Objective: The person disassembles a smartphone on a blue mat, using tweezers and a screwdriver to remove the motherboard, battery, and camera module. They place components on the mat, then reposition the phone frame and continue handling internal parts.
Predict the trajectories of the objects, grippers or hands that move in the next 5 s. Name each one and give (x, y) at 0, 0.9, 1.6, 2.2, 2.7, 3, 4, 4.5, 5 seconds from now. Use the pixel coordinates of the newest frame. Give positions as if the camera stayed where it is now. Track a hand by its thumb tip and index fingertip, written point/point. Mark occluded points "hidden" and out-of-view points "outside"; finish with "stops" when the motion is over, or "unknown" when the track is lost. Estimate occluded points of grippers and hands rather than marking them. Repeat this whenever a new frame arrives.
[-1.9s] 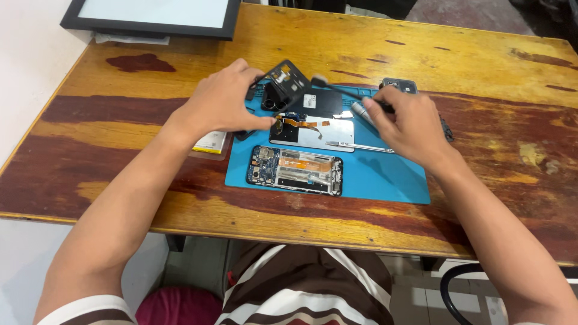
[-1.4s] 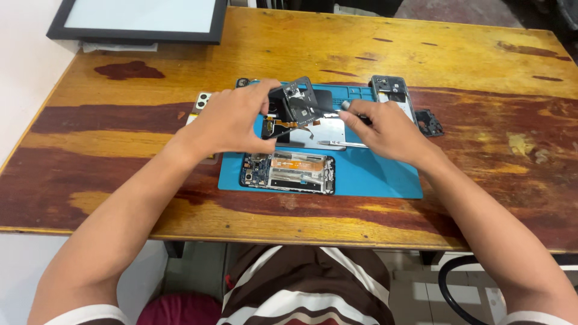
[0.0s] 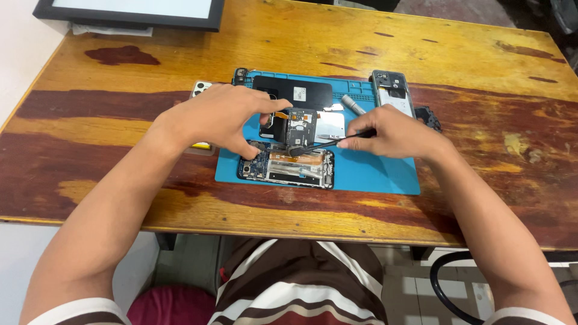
black plastic phone midframe: (284, 129) (285, 129) (285, 129) (283, 130) (284, 129) (284, 128) (269, 82) (260, 89) (242, 83)
black cleaning brush: (332, 143) (339, 126) (345, 122) (342, 132) (342, 142) (328, 144) (336, 109) (328, 111) (317, 139)
left hand: (250, 154)/(289, 104) (251, 153)/(288, 103) (251, 154)/(287, 104) (251, 157)/(288, 103) (252, 156)/(288, 103) (251, 157)/(287, 104) (268, 74)/(277, 79) (270, 77)/(269, 30) (206, 28)/(270, 41)
right hand: (344, 149)/(353, 149) (351, 135)/(357, 136) (358, 129)/(367, 129) (353, 139)/(357, 135) (352, 149)/(355, 142) (340, 151)/(346, 147) (348, 117)/(359, 107) (340, 118)/(353, 126) (329, 146)/(338, 146)

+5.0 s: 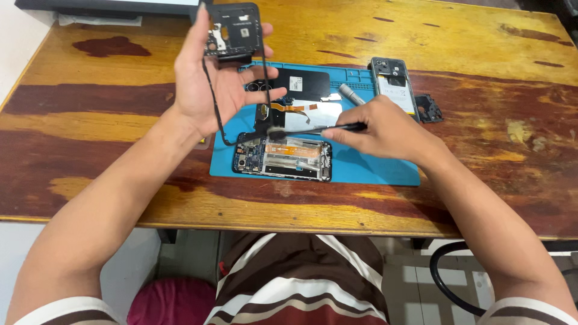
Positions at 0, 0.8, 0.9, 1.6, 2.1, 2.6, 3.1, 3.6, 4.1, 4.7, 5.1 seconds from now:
black plastic phone midframe: (237, 72) (259, 98) (268, 107) (285, 118) (286, 120) (279, 114) (273, 107) (272, 99) (282, 102) (253, 82) (280, 98)
black cleaning brush: (316, 131) (290, 160) (293, 156) (337, 90) (336, 90) (320, 109) (325, 107) (329, 97) (326, 103) (342, 87) (329, 90)
left hand: (196, 13)/(266, 27) (204, 40)/(282, 53) (220, 46)/(294, 59) (248, 53)/(318, 56) (250, 55)/(320, 60) (242, 51)/(310, 51) (226, 43)/(299, 37) (225, 38)/(303, 55) (241, 47)/(312, 60) (248, 43)/(258, 42) (266, 56)/(280, 66)
right hand: (328, 138)/(337, 138) (307, 167)/(321, 157) (307, 160)/(320, 150) (347, 98)/(360, 104) (346, 98)/(352, 112) (335, 118)/(347, 121) (336, 116)/(351, 115) (342, 106)/(358, 110) (336, 112)/(353, 112) (351, 95)/(363, 106) (345, 100)/(354, 111)

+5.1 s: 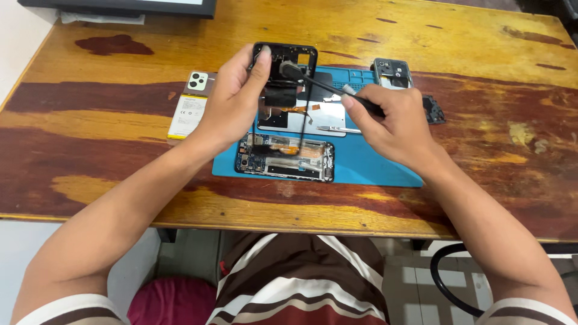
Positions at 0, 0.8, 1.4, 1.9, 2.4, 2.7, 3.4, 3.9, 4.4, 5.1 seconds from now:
black plastic phone midframe: (282, 97) (282, 108) (292, 123) (271, 100) (252, 79) (246, 74) (252, 80) (219, 66) (201, 100) (208, 106)
black cleaning brush: (331, 89) (322, 113) (331, 91) (346, 84) (322, 114) (320, 115) (297, 147) (313, 131) (294, 154) (298, 138)
left hand: (268, 55)/(283, 66) (269, 57)/(291, 79) (273, 60)/(319, 53) (242, 40)/(288, 20) (203, 22)/(258, 2) (186, 15)/(261, 13) (191, 29)/(249, 15) (191, 1)/(230, 14) (208, 53)/(216, 53) (242, 184)/(259, 125)
right hand: (347, 100)/(356, 111) (338, 121)/(349, 114) (345, 99)/(355, 104) (355, 93)/(364, 102) (335, 124)/(346, 123) (331, 125)/(341, 125) (313, 154)/(330, 160) (330, 132)/(340, 133) (308, 153)/(315, 153) (312, 142)/(322, 142)

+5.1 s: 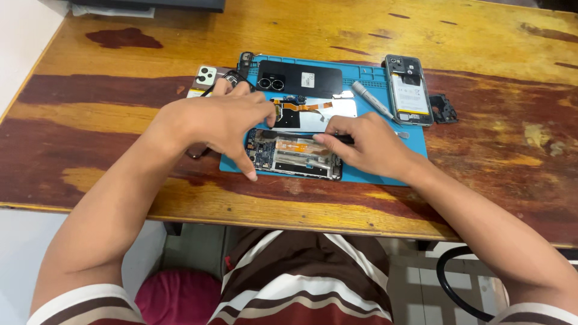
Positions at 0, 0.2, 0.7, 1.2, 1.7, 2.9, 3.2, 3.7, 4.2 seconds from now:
black cleaning brush: (305, 136) (322, 139) (323, 137) (321, 149) (320, 145) (308, 141) (315, 120) (308, 135) (308, 136)
left hand: (248, 182)/(266, 123) (254, 179)/(267, 130) (264, 177)/(276, 129) stops
right hand: (320, 141)/(330, 141) (332, 142)/(344, 144) (335, 140)/(346, 144) (334, 152)/(347, 155) (328, 148)/(342, 152) (323, 135)/(325, 128) (333, 114)/(334, 109) (323, 133)/(328, 124) (325, 132)/(326, 123)

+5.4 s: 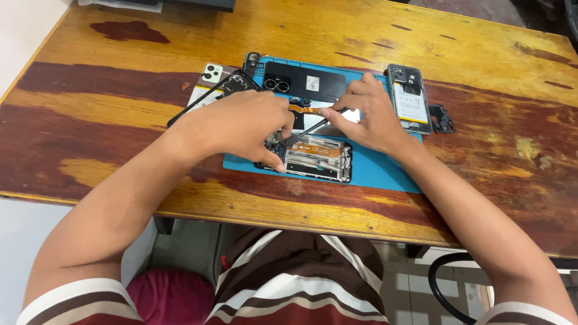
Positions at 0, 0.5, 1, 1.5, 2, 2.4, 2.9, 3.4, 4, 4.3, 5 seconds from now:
black cleaning brush: (316, 125) (322, 140) (316, 136) (316, 133) (317, 118) (313, 125) (313, 119) (305, 124) (309, 130) (305, 140) (305, 148)
left hand: (278, 172)/(279, 134) (277, 178)/(286, 142) (275, 181)/(292, 140) (273, 182)/(288, 140) (268, 176)/(282, 121) (261, 177)/(274, 127) (262, 178)/(272, 128) (261, 177)/(268, 125) (261, 178)/(264, 127) (257, 182)/(267, 125) (252, 178)/(265, 128)
right hand: (325, 115)/(334, 112) (328, 132)/(347, 120) (322, 132)/(344, 120) (322, 133)/(343, 118) (325, 114)/(343, 106) (318, 123)/(333, 117) (318, 117)/(338, 109) (311, 125)/(336, 117) (313, 134)/(334, 125) (311, 144)/(334, 134) (313, 153)/(335, 138)

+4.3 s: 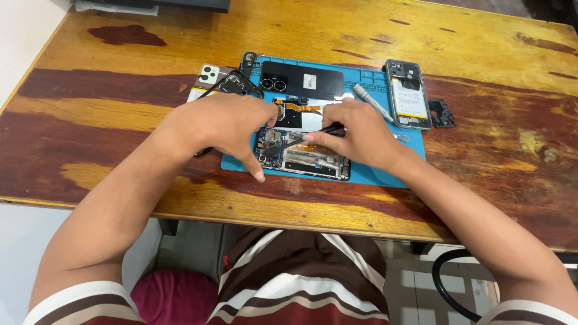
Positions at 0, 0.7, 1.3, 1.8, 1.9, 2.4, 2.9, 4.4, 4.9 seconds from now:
black cleaning brush: (303, 139) (303, 147) (311, 161) (351, 152) (362, 150) (367, 132) (366, 133) (370, 125) (352, 121)
left hand: (256, 182)/(265, 125) (251, 178)/(263, 128) (250, 178)/(266, 129) (252, 177)/(263, 128) (265, 184)/(267, 127) (303, 183)/(312, 134) (303, 184)/(309, 138) (301, 187)/(319, 141) (302, 186)/(308, 141)
right hand: (310, 143)/(333, 132) (311, 152)/(333, 136) (320, 163)/(342, 139) (354, 158)/(370, 140) (366, 153)/(380, 136) (378, 111)/(392, 113) (374, 110)/(385, 112) (380, 98)/(394, 108) (367, 97)/(380, 106)

